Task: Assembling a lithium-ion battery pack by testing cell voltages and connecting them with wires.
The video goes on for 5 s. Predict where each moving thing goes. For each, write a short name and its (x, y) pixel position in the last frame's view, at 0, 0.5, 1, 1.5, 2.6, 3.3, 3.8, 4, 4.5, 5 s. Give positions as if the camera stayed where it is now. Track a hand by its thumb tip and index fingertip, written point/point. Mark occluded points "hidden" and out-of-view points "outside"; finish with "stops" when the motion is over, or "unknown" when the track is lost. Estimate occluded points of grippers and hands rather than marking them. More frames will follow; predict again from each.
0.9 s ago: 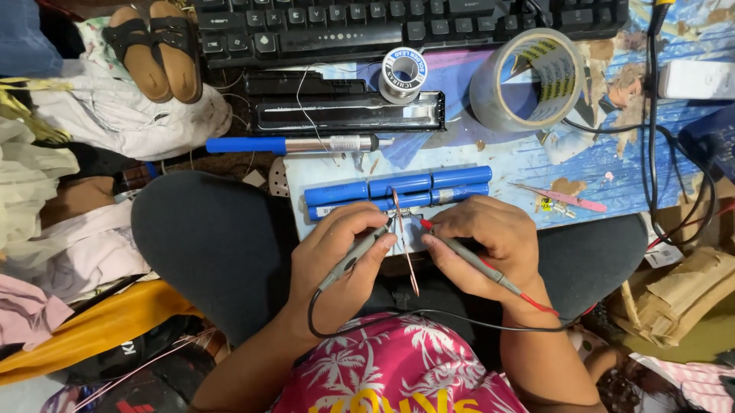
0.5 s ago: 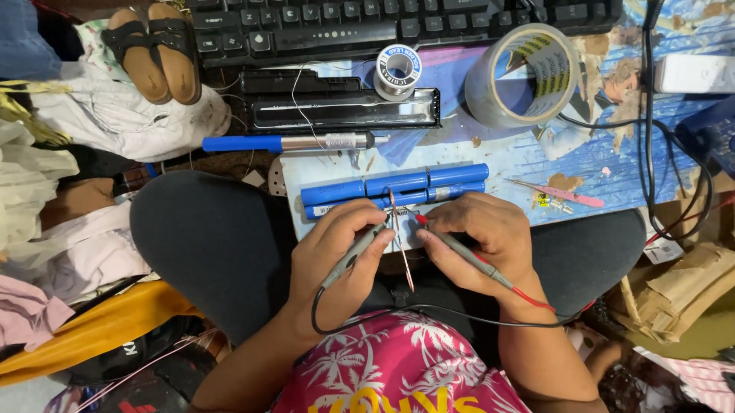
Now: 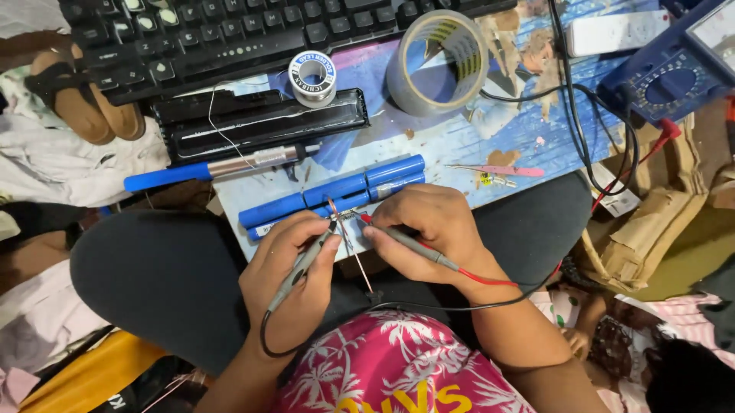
left hand: (333, 236)/(327, 226) (333, 237)/(327, 224) (332, 231)/(324, 218) (338, 234)/(327, 216) (341, 235)/(333, 221) (347, 243)/(338, 225) (344, 238)/(335, 222) (342, 240)/(332, 223) (332, 240)/(321, 223) (336, 237)/(324, 220)
right hand: (368, 228)/(382, 232) (367, 225)/(381, 233) (361, 228)/(372, 231) (363, 228)/(375, 232) (371, 225)/(386, 231) (363, 239)/(371, 231) (361, 241)/(365, 235) (363, 237)/(370, 233) stops

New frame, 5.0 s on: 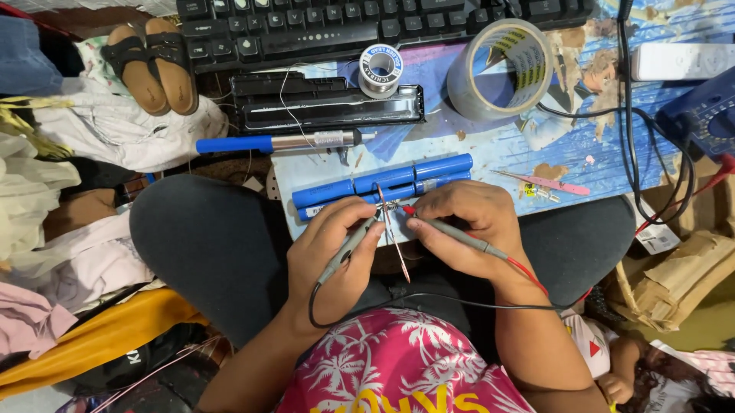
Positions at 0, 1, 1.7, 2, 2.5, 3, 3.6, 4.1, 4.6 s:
grey multimeter probe with black lead: (347, 249) (350, 245) (349, 244) (348, 247) (346, 247) (346, 247) (325, 295) (402, 325) (381, 327)
grey multimeter probe with red lead: (457, 234) (456, 231) (455, 232) (456, 233) (461, 233) (461, 234) (497, 225) (484, 230) (468, 228)
left hand: (380, 222)/(371, 204) (381, 224)/(375, 209) (381, 224)/(375, 209) (378, 219)/(373, 206) (379, 221)/(374, 208) (378, 224)/(372, 210) (360, 244)/(368, 237) (391, 274)/(425, 246) (400, 266)/(410, 272)
right hand: (408, 220)/(417, 220) (410, 221)/(423, 225) (411, 219)/(423, 224) (413, 219)/(420, 223) (418, 217)/(426, 223) (417, 219)/(431, 225) (445, 212)/(462, 208) (432, 215)/(449, 213) (420, 217)/(436, 215)

